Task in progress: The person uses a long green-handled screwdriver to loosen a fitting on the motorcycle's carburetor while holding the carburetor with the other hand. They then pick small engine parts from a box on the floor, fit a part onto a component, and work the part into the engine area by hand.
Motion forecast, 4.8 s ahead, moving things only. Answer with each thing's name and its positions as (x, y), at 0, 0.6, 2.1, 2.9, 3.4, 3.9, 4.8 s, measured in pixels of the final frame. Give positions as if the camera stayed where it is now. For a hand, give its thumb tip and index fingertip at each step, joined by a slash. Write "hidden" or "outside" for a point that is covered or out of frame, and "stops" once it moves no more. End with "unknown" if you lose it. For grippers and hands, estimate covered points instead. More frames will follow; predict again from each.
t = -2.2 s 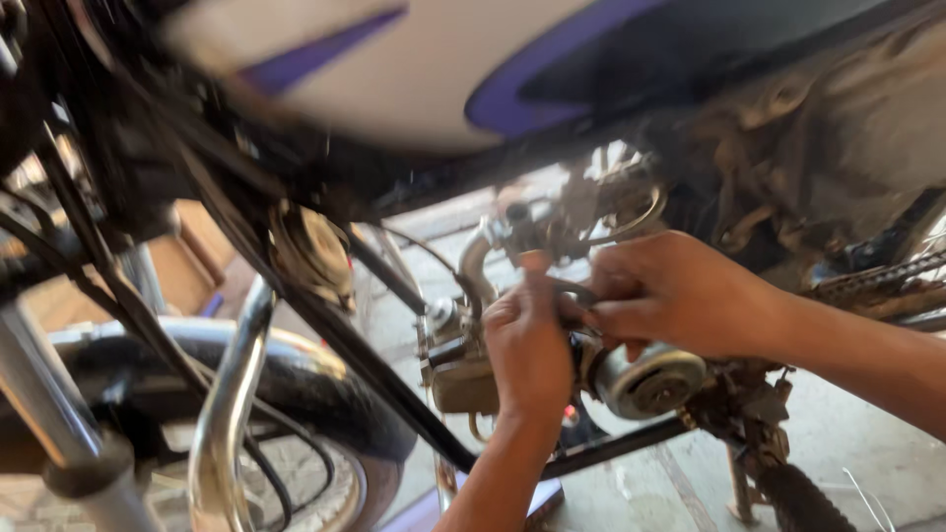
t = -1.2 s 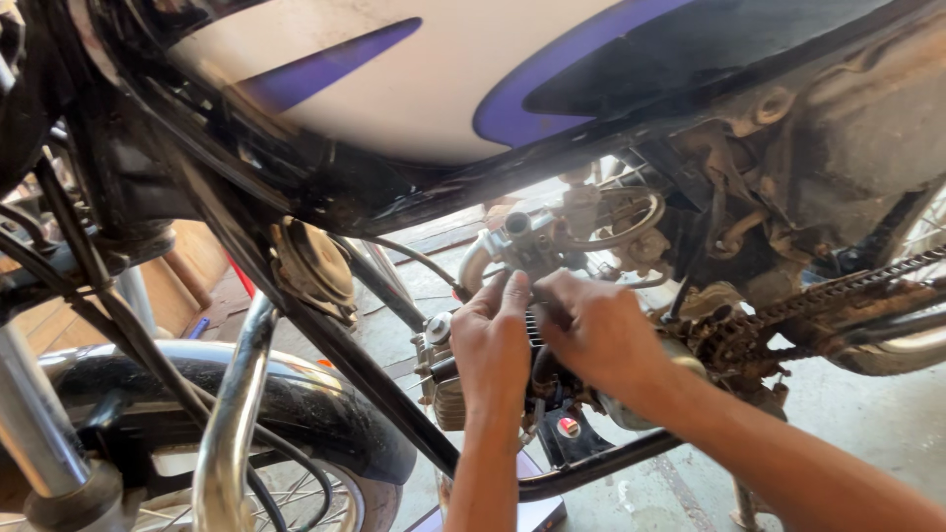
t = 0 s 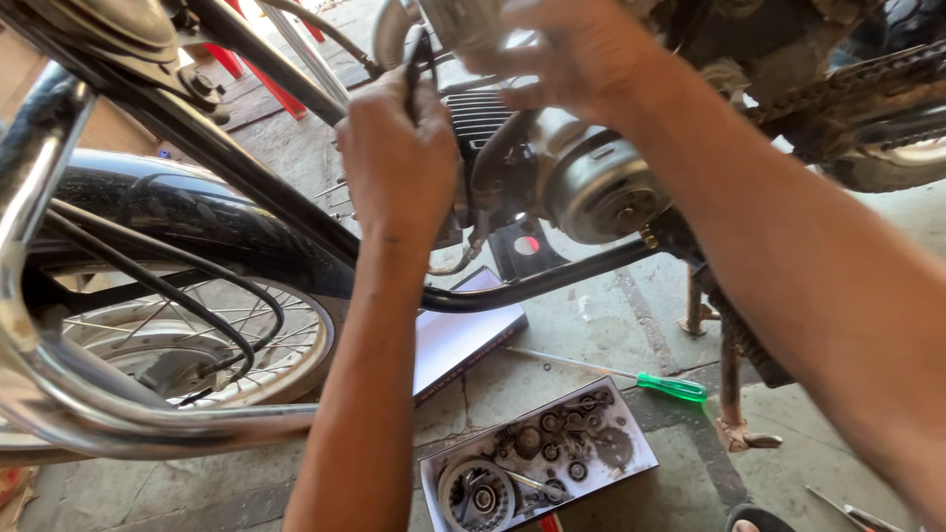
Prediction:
black carburetor spacer gasket: (420, 62) (412, 44) hidden (469, 62) hidden hidden (470, 68)
metal carburetor with hose: (467, 22) (462, 2) outside stops
left hand: (422, 94)/(433, 95) (419, 68)/(393, 51) (451, 76)/(438, 57) (392, 76)/(376, 26) (384, 12)/(371, 18) outside/(388, 16) (392, 4)/(389, 8)
right hand: (497, 21)/(474, 22) outside (490, 65)/(539, 89) (472, 76)/(476, 117) (475, 34)/(477, 75) (471, 39)/(474, 81) (471, 43)/(475, 84)

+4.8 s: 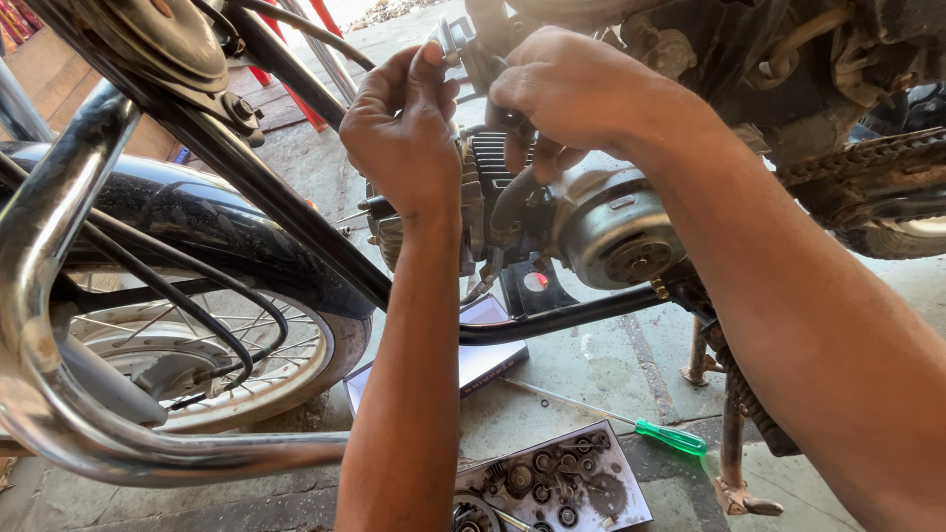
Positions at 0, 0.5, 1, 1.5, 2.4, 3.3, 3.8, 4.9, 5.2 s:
black carburetor spacer gasket: (500, 112) (498, 112) (491, 85) (488, 89) (436, 83) (459, 28) (452, 16) (443, 5) (427, 5)
metal carburetor with hose: (511, 27) (511, 27) (511, 27) (511, 27) (521, 6) outside outside outside outside
left hand: (431, 47)/(427, 49) (427, 47)/(427, 56) (457, 83)/(417, 75) (468, 126)/(459, 86) (428, 123)/(406, 85) (478, 61)/(446, 7) (469, 47)/outside (441, 34)/outside (426, 39)/outside
right hand: (503, 90)/(502, 127) (503, 89)/(500, 127) (500, 74)/(496, 114) (524, 91)/(518, 142) (493, 71)/(509, 43) (501, 71)/(499, 50) (496, 77)/(499, 72) (488, 68)/(490, 50) (481, 34)/(493, 45)

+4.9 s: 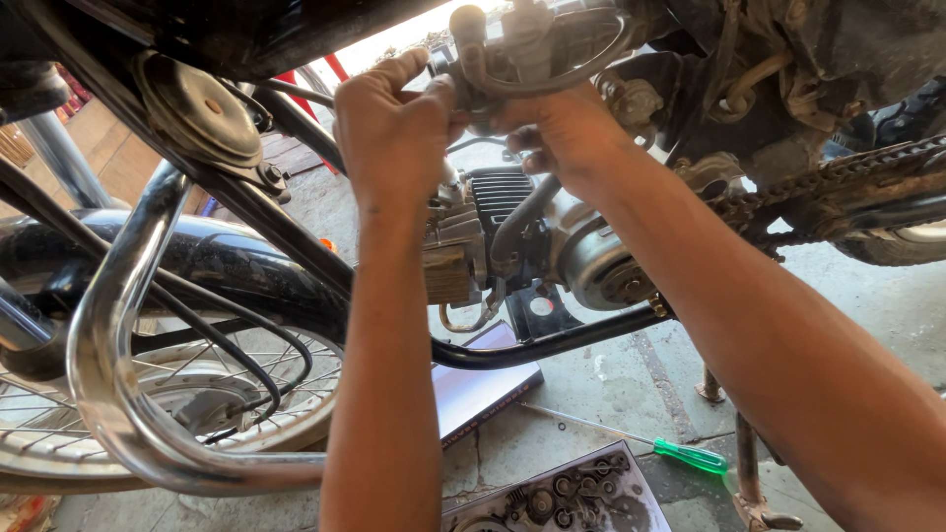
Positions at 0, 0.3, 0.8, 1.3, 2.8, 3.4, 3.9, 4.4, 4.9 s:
black carburetor spacer gasket: (439, 69) (426, 71) (417, 79) (409, 86) (413, 84) (417, 81) (389, 73) (407, 85) (418, 94)
metal carburetor with hose: (511, 62) (506, 61) (510, 76) (504, 84) (511, 83) stops
left hand: (439, 94)/(415, 53) (426, 100)/(420, 61) (438, 86)/(420, 51) (427, 109)/(400, 52) (434, 104)/(405, 53) (427, 97)/(408, 49) (390, 87)/(377, 45) (404, 101)/(388, 55) (422, 108)/(397, 61)
right hand: (482, 119)/(483, 104) (473, 93)/(484, 100) (496, 134)/(489, 100) (516, 128)/(502, 83) (507, 100)/(498, 92) (519, 139)/(522, 109) (516, 138)/(515, 111) (512, 95)/(501, 92) (511, 75)/(505, 99)

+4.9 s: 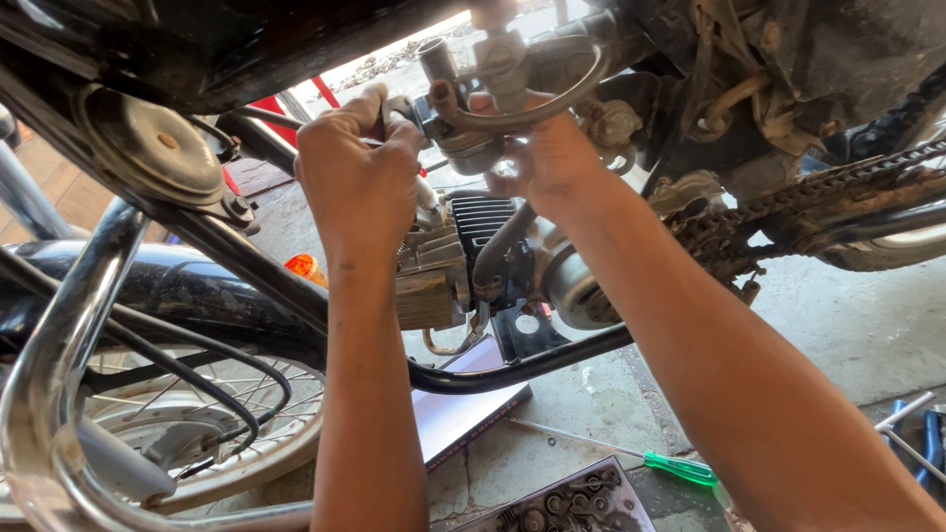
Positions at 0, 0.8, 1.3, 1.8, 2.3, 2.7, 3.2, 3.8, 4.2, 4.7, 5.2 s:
black carburetor spacer gasket: (393, 115) hidden hidden hidden (414, 105) (415, 110) (409, 115) (414, 109) hidden hidden hidden
left hand: (398, 129)/(371, 82) (437, 98)/(402, 81) (421, 93)/(408, 74) (417, 103)/(401, 78) (436, 116)/(408, 86) (428, 125)/(407, 98) (421, 124)/(402, 101) (411, 114)/(402, 88) (404, 99)/(420, 117) (399, 106)/(416, 108) (436, 155)/(398, 97)
right hand: (488, 95)/(483, 118) (504, 108)/(488, 105) (498, 104)/(494, 115) (491, 107)/(490, 110) (501, 115)/(502, 117) (501, 111)/(507, 133) (489, 107)/(496, 138) (495, 104)/(498, 131) (495, 111)/(500, 136) (492, 120)/(493, 133) (489, 122)/(489, 141)

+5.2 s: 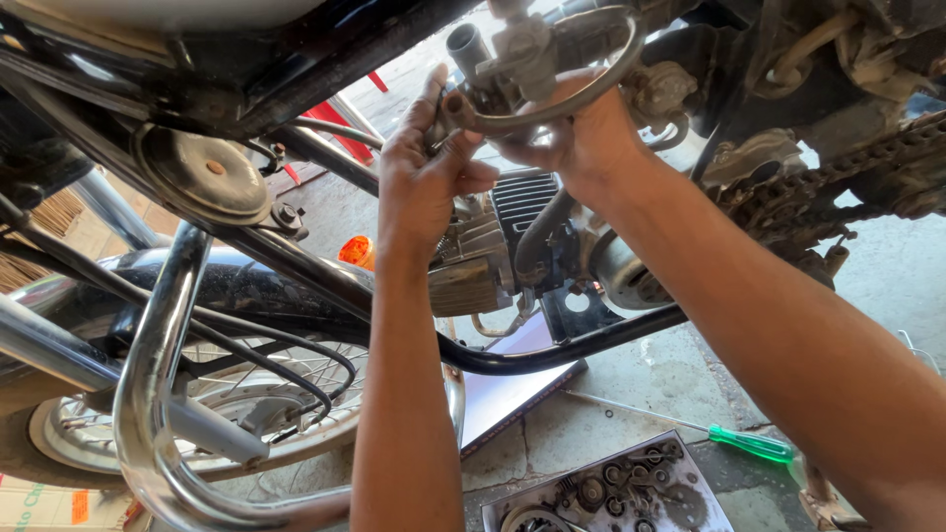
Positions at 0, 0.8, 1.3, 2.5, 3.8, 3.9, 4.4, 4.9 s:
small steel mounting bolt: (436, 140) (448, 137) (450, 137) (444, 138) (448, 141) (451, 135) (456, 127) (455, 128)
left hand: (477, 132)/(435, 72) (490, 122)/(446, 69) (468, 136)/(442, 74) (478, 131)/(442, 79) (487, 123)/(453, 84) (488, 132)/(438, 89) (437, 133)/(436, 129) (439, 137)/(445, 134)
right hand: (531, 90)/(531, 111) (554, 55)/(523, 60) (537, 67)/(521, 86) (566, 77)/(517, 82) (539, 98)/(524, 71) (541, 100)/(521, 71) (535, 96)/(518, 65) (534, 100)/(521, 61)

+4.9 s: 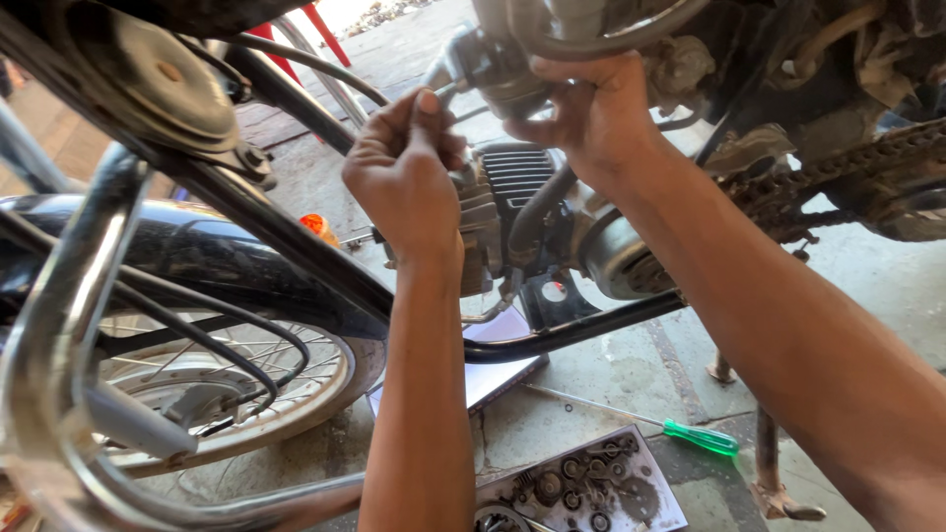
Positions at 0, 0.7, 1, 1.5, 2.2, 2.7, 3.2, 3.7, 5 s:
left hand: (428, 99)/(434, 96) (422, 75)/(432, 123) (450, 75)/(424, 94) (453, 62)/(440, 21) (467, 81)/(442, 25) (468, 78)/(443, 26) (466, 97)/(437, 17) (458, 90)/(442, 19) (427, 90)/(437, 96)
right hand: (538, 68)/(523, 27) (539, 64)/(523, 28) (533, 67)/(518, 30) (534, 71)/(516, 42) (540, 67)/(520, 38) (537, 66)/(515, 37) (532, 73)/(515, 43) (535, 75)/(517, 45) (536, 72)/(519, 25)

